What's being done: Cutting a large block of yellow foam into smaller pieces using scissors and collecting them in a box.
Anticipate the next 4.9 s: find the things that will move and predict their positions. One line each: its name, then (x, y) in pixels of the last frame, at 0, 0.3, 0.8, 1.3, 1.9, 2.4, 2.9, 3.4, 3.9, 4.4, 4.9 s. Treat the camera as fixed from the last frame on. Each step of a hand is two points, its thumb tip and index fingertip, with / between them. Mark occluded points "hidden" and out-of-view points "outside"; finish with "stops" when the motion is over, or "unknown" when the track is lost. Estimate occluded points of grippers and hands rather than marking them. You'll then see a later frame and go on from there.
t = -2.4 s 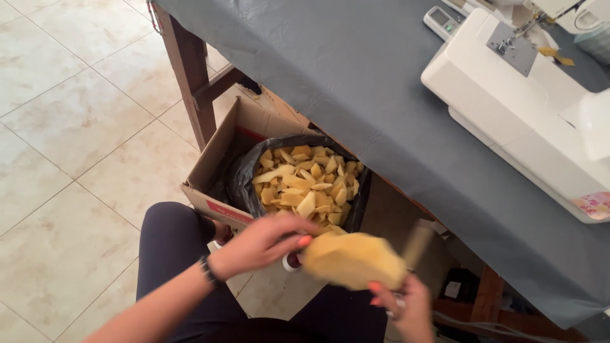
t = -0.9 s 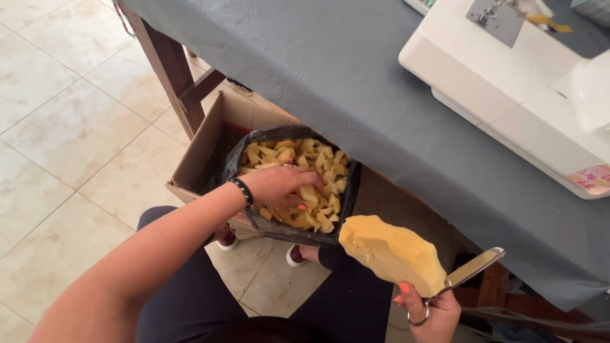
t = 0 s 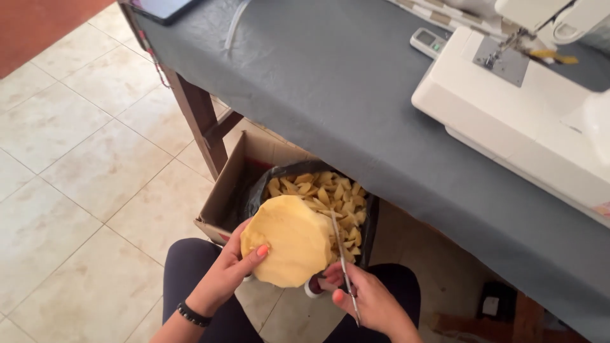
large yellow foam block: (287, 241) (286, 246) (284, 244) (281, 251) (270, 241) (279, 244) (268, 242) (279, 246) (270, 250) (278, 245) (268, 245)
metal scissors: (344, 265) (326, 258) (326, 263) (324, 262) (330, 257) (320, 260) (325, 258) (321, 248) (336, 254) (320, 254) (329, 256)
left hand: (264, 249)/(263, 216) (271, 250)/(270, 220) (270, 243)/(266, 221) (269, 257)/(263, 232) (254, 241)/(254, 221) (266, 248)/(265, 225) (253, 243)/(252, 222) (266, 248)/(267, 224) (256, 242)/(257, 229) (263, 244)/(267, 229) (252, 234)/(253, 224)
right hand: (332, 290)/(327, 277) (312, 281)/(319, 276) (315, 278)/(320, 292) (305, 282)/(334, 286) (323, 275)/(325, 289) (306, 275)/(321, 298) (322, 281)/(319, 292) (307, 267)/(329, 274) (327, 268)/(342, 284) (310, 271)/(325, 288) (324, 272)/(332, 289)

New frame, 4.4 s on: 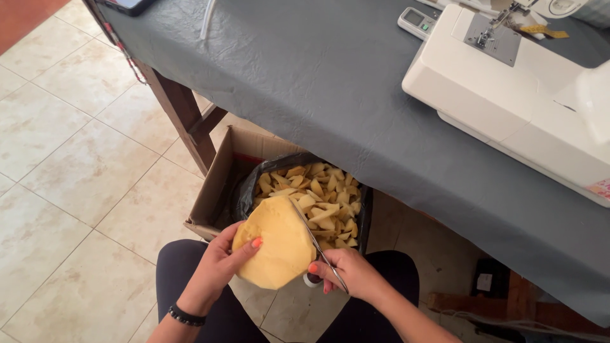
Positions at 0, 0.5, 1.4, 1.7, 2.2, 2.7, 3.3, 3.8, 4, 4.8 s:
large yellow foam block: (274, 242) (263, 242) (271, 240) (269, 245) (274, 248) (237, 240) (280, 270) (268, 247) (273, 249) (267, 246)
metal scissors: (317, 248) (327, 249) (325, 245) (329, 249) (324, 242) (338, 236) (328, 258) (336, 261) (322, 267) (317, 258)
left hand: (258, 242)/(261, 225) (246, 233)/(247, 222) (256, 222)/(261, 215) (256, 228)/(263, 212) (263, 229)/(269, 214) (226, 221)/(231, 208) (269, 265)/(269, 227) (253, 251)/(252, 224) (260, 252)/(259, 226) (259, 251)/(248, 217)
right hand: (308, 265)/(324, 281) (322, 265)/(331, 281) (315, 265)/(334, 279) (321, 268)/(339, 274) (315, 261)/(339, 277) (337, 256)/(340, 264) (312, 279)/(321, 278) (324, 285)/(332, 287) (317, 282)/(314, 289) (300, 277)/(320, 273)

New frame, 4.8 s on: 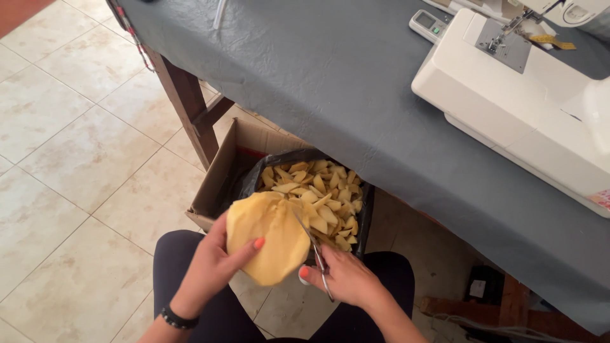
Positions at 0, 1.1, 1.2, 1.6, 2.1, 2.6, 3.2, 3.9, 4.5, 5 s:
large yellow foam block: (269, 237) (264, 234) (267, 231) (263, 224) (247, 238) (441, 269) (417, 267) (400, 272) (375, 258) (276, 229)
metal scissors: (316, 252) (313, 252) (311, 245) (312, 237) (325, 251) (502, 311) (467, 308) (451, 308) (429, 286) (349, 242)
left hand: (260, 242)/(251, 208) (252, 237)/(252, 214) (257, 234)/(254, 218) (253, 226)/(249, 210) (239, 253)/(239, 231) (322, 226)/(330, 224) (285, 209)/(285, 211) (327, 228)/(330, 195) (312, 199)/(317, 184) (261, 237)/(256, 211)
right hand: (299, 270)/(319, 267) (300, 265)/(309, 276) (298, 257)/(312, 278) (305, 252)/(320, 280) (304, 285)/(302, 251) (449, 308)/(459, 294) (428, 305)/(428, 292) (413, 310)/(417, 290) (392, 294)/(388, 275) (332, 277)/(346, 263)

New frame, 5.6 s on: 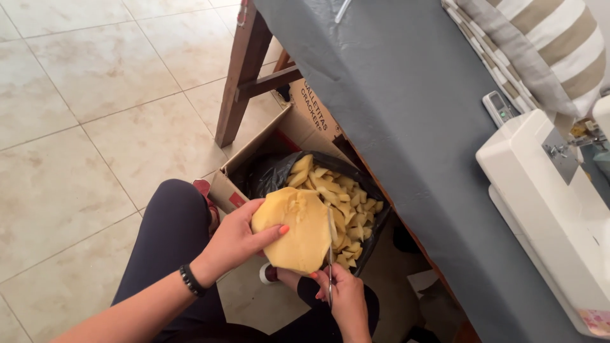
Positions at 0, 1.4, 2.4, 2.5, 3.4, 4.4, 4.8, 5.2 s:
large yellow foam block: (293, 230) (290, 233) (292, 228) (291, 229) (295, 225) (306, 236) (298, 238) (307, 244)
metal scissors: (331, 257) (335, 268) (338, 257) (338, 260) (342, 249) (336, 262) (345, 256) (341, 252)
left hand: (286, 229)/(281, 207) (272, 228)/(280, 202) (283, 219)/(285, 200) (283, 224)/(283, 201) (282, 219)/(282, 190) (299, 224)/(299, 195) (293, 224)/(299, 195) (298, 229)/(311, 206)
right hand: (314, 270)/(321, 287) (320, 291)/(330, 288) (325, 276)/(327, 296) (329, 285)/(329, 293) (331, 270)/(334, 283) (322, 267)/(332, 294) (337, 274)/(341, 282) (325, 269)/(338, 283)

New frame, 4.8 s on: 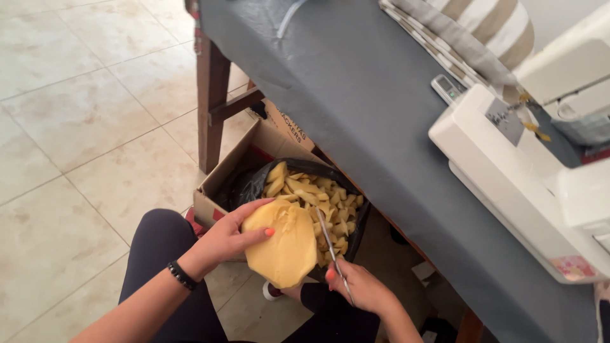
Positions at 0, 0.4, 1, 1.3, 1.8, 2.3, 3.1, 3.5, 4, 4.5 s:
large yellow foam block: (280, 242) (291, 247) (266, 240) (280, 255) (285, 243) (289, 239) (289, 244) (287, 239) (281, 243) (292, 240)
metal scissors: (333, 253) (327, 250) (336, 247) (331, 249) (315, 273) (311, 256) (316, 259) (315, 255) (320, 268) (314, 257)
left hand: (272, 229)/(276, 202) (280, 234)/(291, 211) (258, 229)/(258, 204) (278, 248)/(285, 224) (289, 231)/(278, 211) (297, 226)/(284, 212) (293, 239)/(284, 213) (292, 228)/(280, 206) (289, 223)/(280, 209) (300, 214)/(293, 200)
right hand: (327, 273)/(333, 280) (313, 269)/(330, 281) (329, 268)/(331, 277) (307, 264)/(306, 256) (299, 297)/(308, 299) (299, 273)/(303, 296) (294, 279)/(324, 288) (301, 269)/(310, 294) (309, 285)/(318, 289) (299, 272)/(311, 290)

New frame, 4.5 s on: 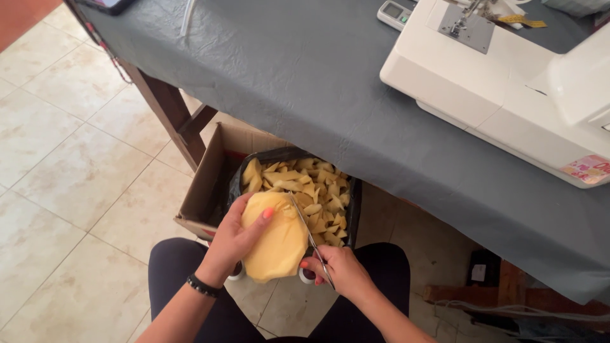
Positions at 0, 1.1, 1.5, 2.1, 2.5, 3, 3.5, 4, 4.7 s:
large yellow foam block: (274, 236) (275, 250) (272, 246) (273, 257) (275, 250) (268, 244) (270, 245) (256, 243) (269, 240)
metal scissors: (312, 242) (314, 241) (317, 237) (314, 241) (315, 238) (322, 244) (317, 239) (323, 236) (319, 235)
left hand: (270, 210)/(267, 196) (295, 229)/(288, 217) (293, 225)/(290, 209) (292, 248)/(289, 231) (296, 225)/(288, 225) (281, 234)/(287, 222) (286, 229)/(280, 212) (273, 221)/(278, 215) (282, 222)/(281, 210)
right hand: (300, 261)/(318, 274) (306, 262)/(333, 264) (311, 263)/(326, 274) (305, 271)/(334, 257) (309, 260)/(339, 264) (314, 274)/(340, 263) (309, 261)/(329, 271) (320, 259)/(343, 262) (311, 255)/(339, 264)

